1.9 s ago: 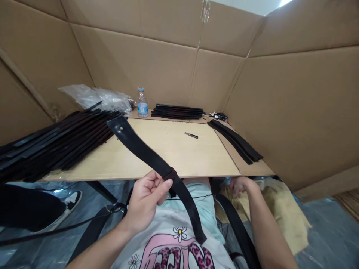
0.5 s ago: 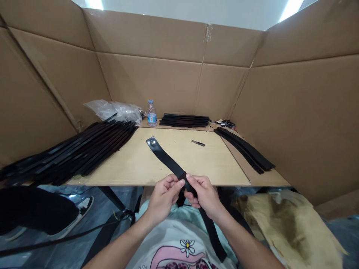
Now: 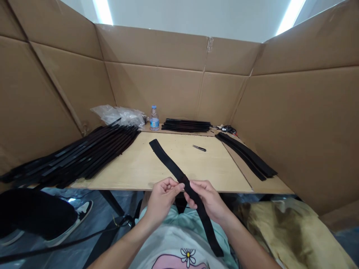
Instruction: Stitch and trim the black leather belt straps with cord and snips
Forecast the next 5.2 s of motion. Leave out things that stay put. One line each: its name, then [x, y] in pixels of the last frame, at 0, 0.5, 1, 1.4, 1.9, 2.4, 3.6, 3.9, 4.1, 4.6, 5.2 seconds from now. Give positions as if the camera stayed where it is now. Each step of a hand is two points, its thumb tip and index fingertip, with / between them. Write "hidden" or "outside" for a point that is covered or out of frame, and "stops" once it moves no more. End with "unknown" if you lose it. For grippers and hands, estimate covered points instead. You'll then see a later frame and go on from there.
black leather strap: [186, 184] [182, 187] [187, 189] [186, 188] [184, 185] [185, 191] [183, 189] [185, 191] [184, 190] [185, 191] [182, 190]
thin dark cord: [182, 182] [177, 190] [177, 192] [179, 190] [179, 184] [178, 192] [176, 193] [176, 194] [176, 193] [179, 193] [175, 190]
left hand: [186, 185]/[177, 191] [190, 196]/[177, 192] [188, 193]/[179, 197] [187, 192]/[175, 198] [183, 185]/[173, 194] [191, 201]/[185, 195] [191, 200]/[179, 195] [189, 200]/[177, 199] [188, 197]/[176, 199] [188, 196]/[174, 200] [189, 199]/[182, 190]
right hand: [189, 182]/[185, 194] [186, 197]/[177, 188] [182, 201]/[190, 199] [190, 186]/[195, 197] [189, 190]/[191, 195] [184, 209]/[193, 199] [181, 211]/[183, 197] [181, 207]/[193, 200] [188, 190]/[191, 200] [189, 186]/[188, 201] [182, 206]/[183, 197]

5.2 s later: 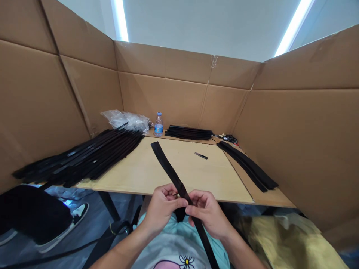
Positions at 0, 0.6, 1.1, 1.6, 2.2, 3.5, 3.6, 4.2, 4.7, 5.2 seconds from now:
thin dark cord: [178, 194] [183, 199] [180, 193] [178, 196] [181, 195] [184, 197] [184, 195] [179, 196] [176, 189] [177, 185]
left hand: [192, 204]/[185, 195] [192, 201]/[182, 205] [190, 196]/[178, 197] [192, 201]/[184, 199] [189, 197]/[180, 201] [192, 199]/[179, 204] [190, 196]/[178, 202] [190, 202]/[184, 198] [187, 196]/[180, 191] [184, 186]/[174, 194]
right hand: [185, 210]/[185, 202] [193, 192]/[197, 206] [193, 195]/[193, 202] [184, 216]/[187, 203] [193, 200]/[197, 203] [193, 189]/[196, 204] [194, 188]/[195, 202] [182, 216]/[191, 206] [186, 201]/[184, 193] [192, 192]/[190, 198]

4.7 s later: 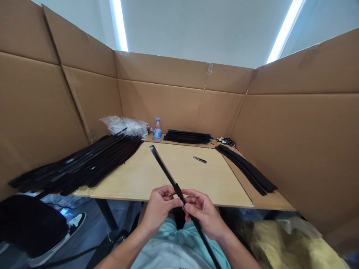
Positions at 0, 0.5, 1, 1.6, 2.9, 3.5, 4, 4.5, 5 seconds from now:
left hand: [186, 201]/[179, 197] [182, 192]/[173, 200] [187, 202]/[180, 203] [188, 203]/[182, 194] [188, 199]/[180, 197] [185, 194]/[177, 203] [188, 203]/[182, 199] [185, 193]/[177, 197] [188, 200]/[182, 200]
right hand: [185, 206]/[182, 198] [190, 197]/[189, 203] [182, 212]/[190, 206] [182, 212]/[182, 203] [189, 199]/[188, 199] [190, 198]/[191, 203] [182, 215]/[185, 206] [188, 198]/[190, 199] [181, 209]/[187, 204]

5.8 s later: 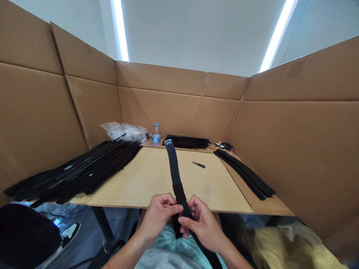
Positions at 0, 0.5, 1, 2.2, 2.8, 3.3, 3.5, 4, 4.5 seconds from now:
left hand: [186, 207]/[175, 209] [188, 211]/[180, 204] [184, 202]/[176, 207] [186, 207]/[175, 211] [187, 211]/[179, 207] [186, 206]/[177, 211] [185, 205]/[177, 210] [186, 209]/[179, 213] [188, 214]/[180, 208]
right hand: [180, 217]/[187, 213] [182, 218]/[181, 204] [188, 204]/[188, 209] [181, 216]/[183, 210] [183, 219]/[181, 198] [189, 207]/[187, 208] [190, 209]/[183, 202] [184, 212]/[188, 212] [184, 219]/[181, 200]

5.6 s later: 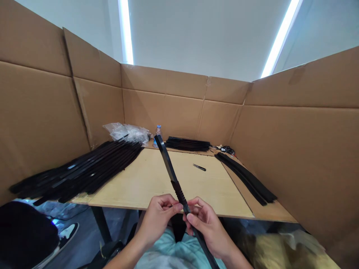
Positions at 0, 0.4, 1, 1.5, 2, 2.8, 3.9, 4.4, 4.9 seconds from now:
black leather strap: [183, 202] [183, 201] [186, 201] [190, 198] [201, 192] [187, 201] [185, 200] [183, 201] [184, 204]
thin dark cord: [179, 203] [178, 204] [181, 204] [184, 204] [188, 203] [183, 208] [180, 203] [178, 208] [178, 213]
left hand: [187, 208]/[179, 212] [186, 206]/[180, 212] [187, 205]/[180, 212] [188, 206]/[181, 215] [182, 212]/[177, 223] [189, 211]/[191, 197] [187, 204]/[182, 208] [188, 211]/[178, 210] [191, 219]/[186, 216]
right hand: [188, 215]/[187, 208] [186, 217]/[186, 214] [191, 208]/[192, 210] [192, 203]/[190, 202] [201, 196]/[201, 195] [191, 205]/[188, 204] [189, 205]/[185, 210] [188, 211]/[186, 204] [181, 229]/[187, 222]

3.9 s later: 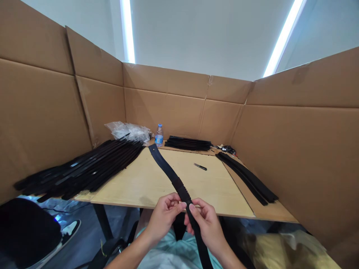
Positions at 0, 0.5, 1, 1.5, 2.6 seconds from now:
thin dark cord: [181, 202] [180, 206] [179, 211] [182, 207] [181, 204]
left hand: [189, 203]/[183, 206] [189, 210]/[179, 209] [193, 218]/[187, 215] [191, 209]/[184, 212] [190, 205]/[185, 211]
right hand: [190, 204]/[186, 209] [189, 209]/[188, 202] [182, 226]/[188, 220] [190, 204]/[184, 215] [189, 201]/[187, 220]

